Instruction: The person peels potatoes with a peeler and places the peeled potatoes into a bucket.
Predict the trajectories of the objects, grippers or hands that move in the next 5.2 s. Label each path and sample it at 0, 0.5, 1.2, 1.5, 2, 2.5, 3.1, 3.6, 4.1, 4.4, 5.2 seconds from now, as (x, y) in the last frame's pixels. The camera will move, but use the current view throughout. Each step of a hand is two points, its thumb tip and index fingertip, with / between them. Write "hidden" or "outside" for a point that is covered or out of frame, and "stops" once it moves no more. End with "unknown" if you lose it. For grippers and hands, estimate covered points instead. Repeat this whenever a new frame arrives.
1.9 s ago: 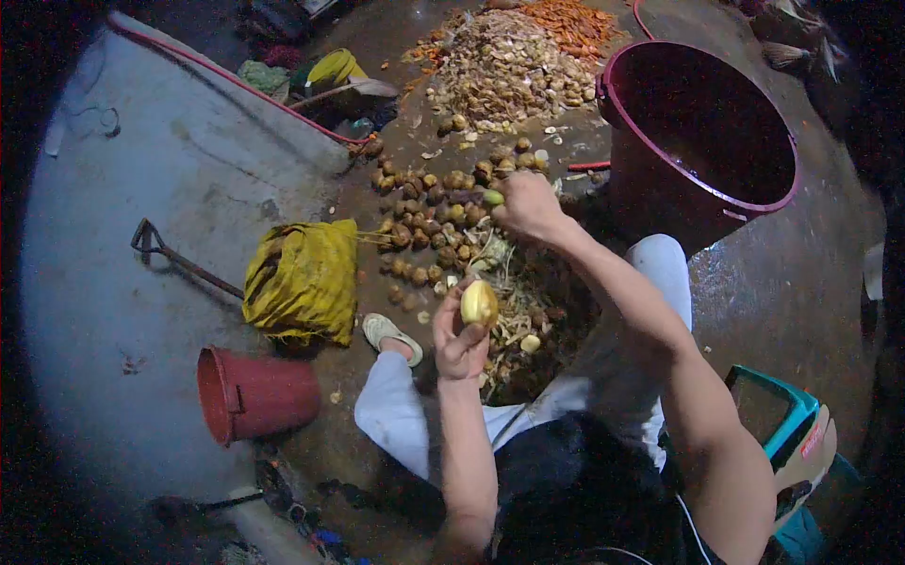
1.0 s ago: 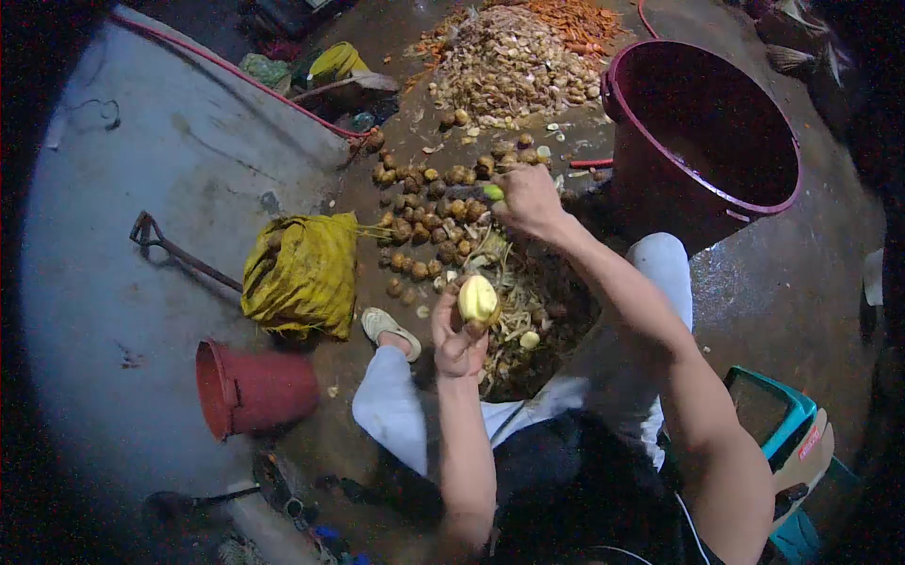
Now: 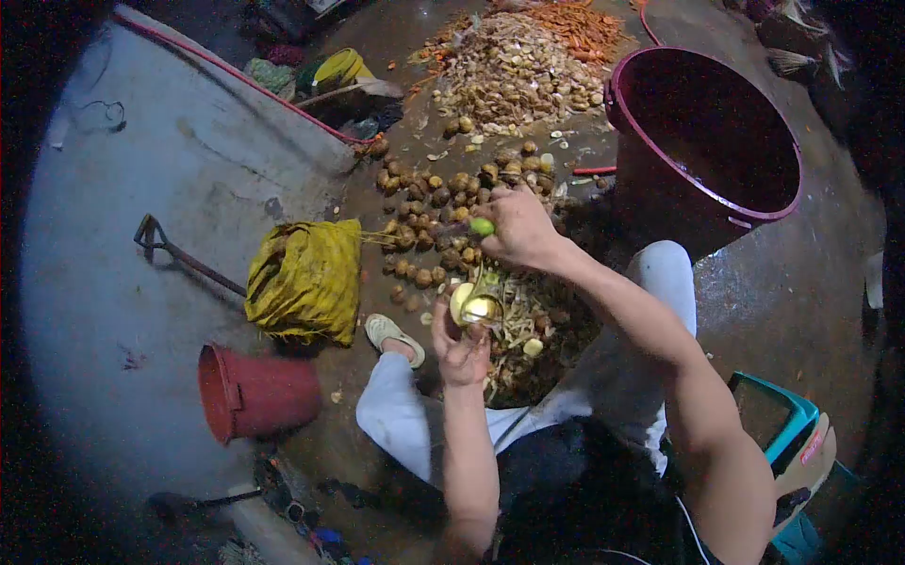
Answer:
potato: (472, 305) (465, 312) (466, 300) (473, 305) (476, 319) (468, 317) (464, 313) (471, 315) (470, 314) (469, 311) (444, 305)
green-handled knife: (471, 227) (498, 189) (477, 216) (476, 222) (503, 180) (471, 227) (475, 224) (468, 249) (487, 191) (483, 192) (491, 191)
yellow-green Y-shaped peeler: (485, 287) (497, 250) (480, 277) (486, 284) (502, 245) (482, 284) (476, 282) (471, 300) (489, 260) (484, 262) (489, 254)
left hand: (474, 330)/(457, 287) (462, 339)/(451, 291) (463, 323)/(455, 287) (474, 331)/(459, 286) (471, 342)/(466, 285) (441, 304)/(450, 301) (443, 304)/(460, 298) (440, 305)/(447, 297) (446, 303)/(448, 299) (439, 307)/(450, 303) (424, 299)/(443, 288)
right hand: (487, 227)/(489, 214) (496, 208)/(501, 199) (490, 219)/(486, 198) (490, 224)/(482, 202) (503, 204)/(506, 185) (480, 234)/(484, 215) (480, 238)/(474, 213) (481, 247)/(470, 219) (483, 219)/(487, 198) (483, 227)/(480, 207) (495, 217)/(492, 182)

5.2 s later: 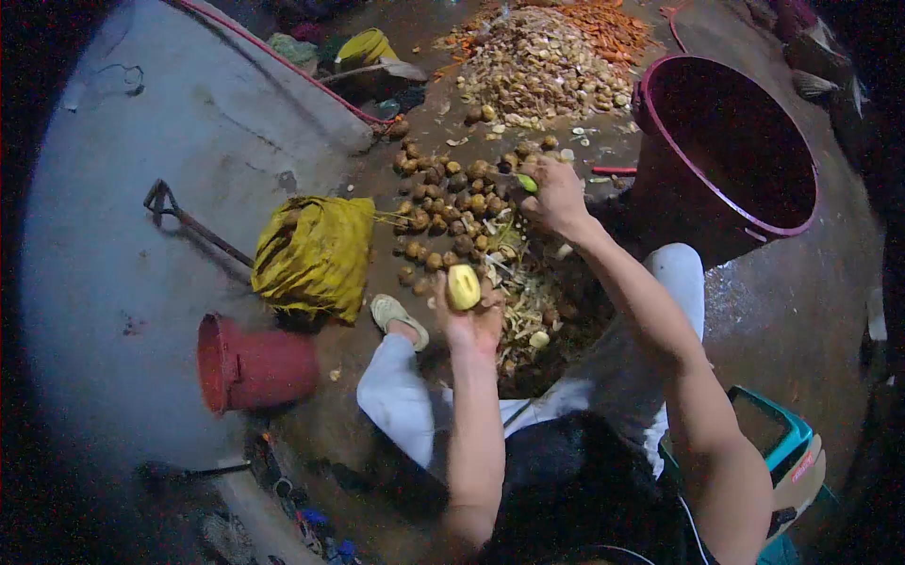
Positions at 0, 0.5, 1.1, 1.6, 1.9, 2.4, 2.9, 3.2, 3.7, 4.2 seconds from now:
potato: (462, 287) (484, 303) (493, 304) (491, 308) (496, 304) (484, 302) (477, 296) (477, 300) (496, 283) (686, 111)
green-handled knife: (518, 178) (500, 203) (508, 192) (493, 241) (500, 219) (519, 173) (533, 171) (535, 171) (569, 166) (726, 175)
yellow-green Y-shaped peeler: (511, 240) (502, 262) (507, 254) (495, 292) (508, 276) (518, 244) (528, 244) (531, 244) (557, 239) (758, 247)
left hand: (442, 280)/(463, 270) (459, 288)/(475, 285) (466, 290)/(485, 286) (468, 290)/(487, 284) (465, 294)/(474, 285) (459, 289)/(481, 281) (454, 282)/(479, 274) (450, 282)/(479, 276) (476, 270)/(502, 270) (645, 127)/(668, 139)
right hand: (520, 205)/(520, 169) (507, 216)/(502, 194) (511, 217)/(512, 198) (506, 233)/(501, 210) (510, 227)/(507, 197) (524, 195)/(540, 181) (537, 195)/(556, 181) (539, 197)/(558, 181) (569, 188)/(585, 176) (718, 185)/(709, 186)

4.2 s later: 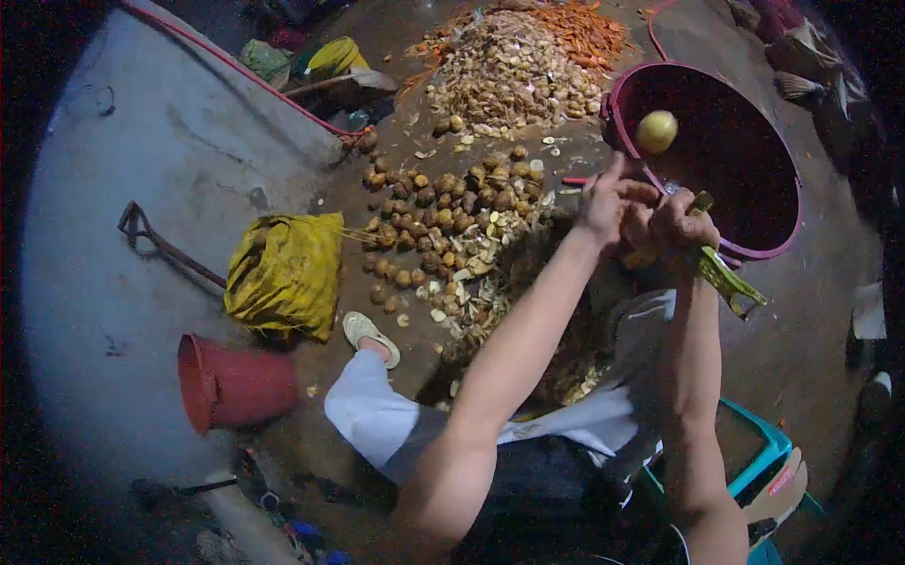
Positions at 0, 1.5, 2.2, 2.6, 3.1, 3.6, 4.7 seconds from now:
potato: hidden hidden (482, 281) (477, 275) (477, 264) (500, 314) (423, 263)
green-handled knife: (697, 205) (527, 219) (529, 219) (524, 226) (517, 242) (505, 263) (500, 244)
yellow-green Y-shaped peeler: (730, 284) (543, 253) (543, 252) (539, 261) (540, 289) (547, 322) (516, 273)
left hand: (608, 152)/(634, 163) (496, 282)/(490, 274) (482, 284)/(476, 273) (474, 275)/(471, 276) (462, 266)/(476, 260) (497, 309)/(505, 302) (425, 266)/(419, 261)
right hand: (688, 218)/(678, 216) (547, 204)/(549, 206) (546, 205)/(550, 208) (543, 212)/(545, 214) (538, 231)/(542, 233) (533, 251)/(536, 254) (520, 232)/(522, 235)

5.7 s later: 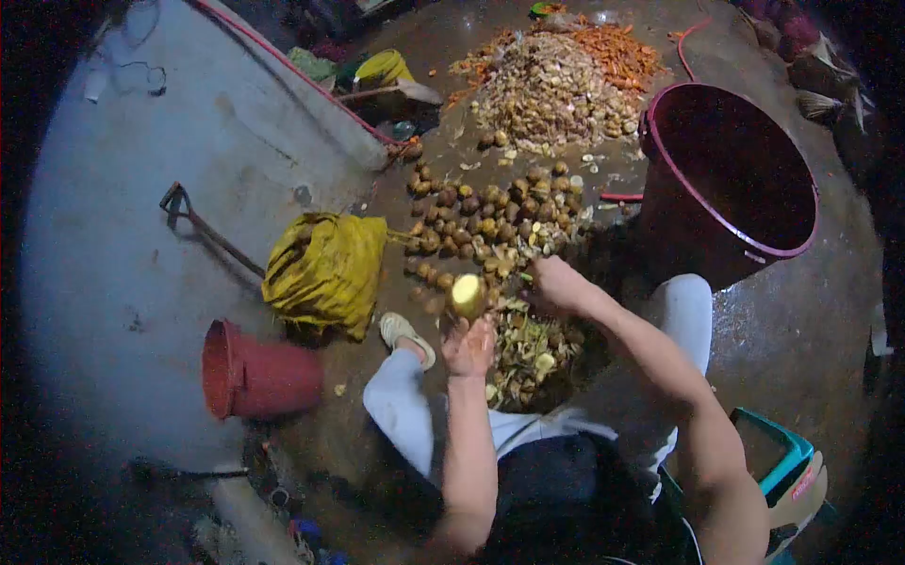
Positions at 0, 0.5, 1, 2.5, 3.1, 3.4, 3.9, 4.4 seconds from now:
potato: (467, 295) (464, 303) (475, 309) (481, 333) (480, 321) (490, 331) (491, 331) (478, 326)
green-handled knife: (522, 275) (501, 304) (517, 290) (508, 319) (508, 298) stops
yellow-green Y-shaped peeler: (527, 336) (517, 356) (526, 347) hidden hidden hidden hidden hidden
left hand: (458, 319)/(457, 296) (468, 323)/(450, 292) (456, 329)/(459, 290) (477, 362)/(468, 308) (479, 348)/(468, 301) (485, 361)/(480, 307) (498, 361)/(483, 307) (477, 352)/(460, 304)
right hand: (524, 292)/(539, 283) (521, 309)/(511, 300) (528, 307)/(536, 300) (497, 363)/(526, 324) (494, 336)/(515, 309) (502, 366)/(525, 322) (500, 361)/(530, 322) (495, 351)/(517, 312)

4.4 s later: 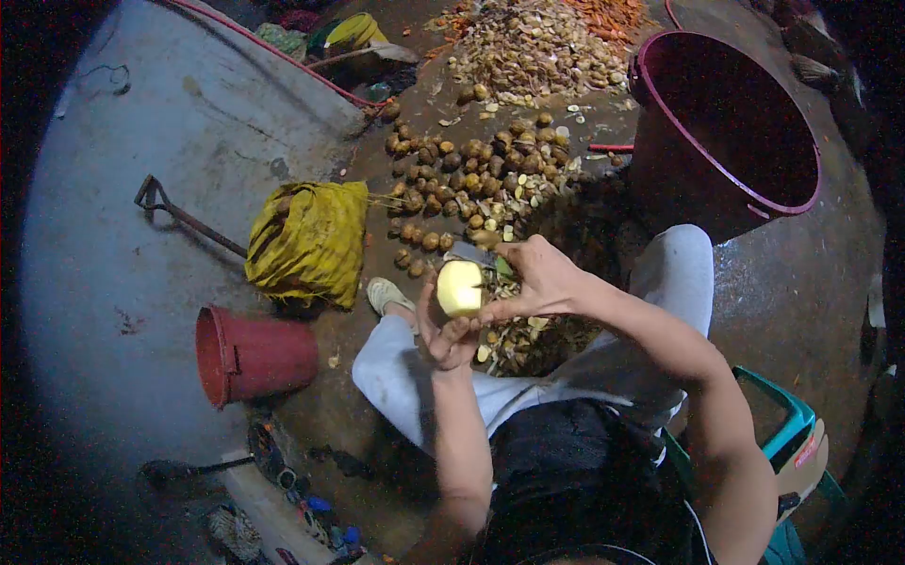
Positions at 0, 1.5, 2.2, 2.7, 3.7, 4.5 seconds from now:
green-handled knife: (493, 261) (491, 259) (489, 284) (487, 262) (486, 272) (480, 291)
left hand: (461, 318)/(441, 265) (449, 309)/(423, 260) (473, 333)/(436, 267) (461, 318)/(432, 263) (447, 303)/(427, 261) (467, 308)/(432, 263)
right hand: (481, 315)/(504, 270) (479, 312)/(512, 274) (479, 325)/(511, 281) (482, 334)/(509, 272) (476, 299)/(497, 286) (473, 311)/(504, 280)

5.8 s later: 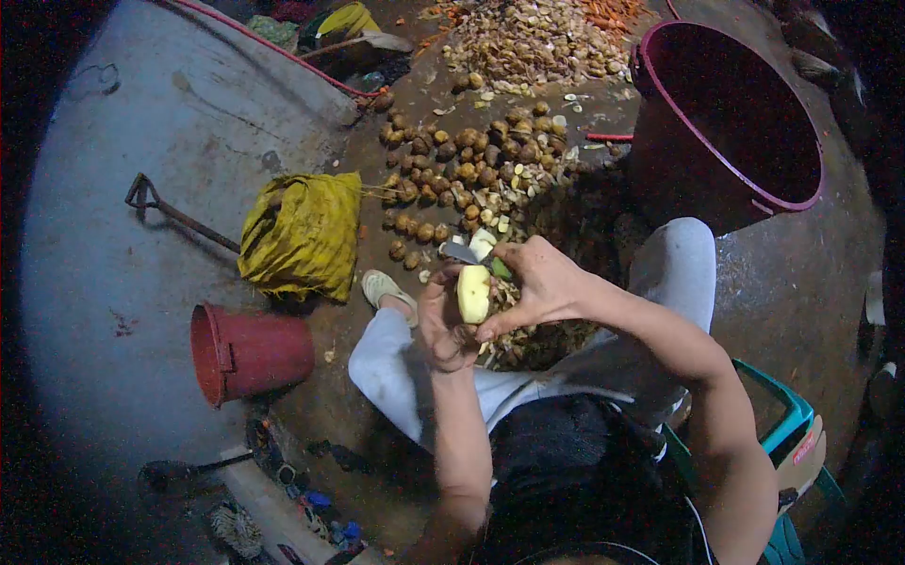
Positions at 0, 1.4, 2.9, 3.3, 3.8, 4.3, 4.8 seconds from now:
green-handled knife: (485, 261) (491, 283) (491, 288) (496, 269) (493, 306) (495, 263) (494, 289)
left hand: (473, 331)/(458, 264) (443, 302)/(454, 264) (464, 329)/(449, 274) (487, 329)/(443, 265) (467, 324)/(438, 270) (471, 341)/(468, 264) (477, 320)/(450, 266)
right hand: (486, 339)/(513, 281) (489, 350)/(518, 288) (488, 344)/(524, 290) (490, 323)/(519, 271) (489, 333)/(506, 279) (495, 344)/(526, 278) (486, 319)/(525, 274)

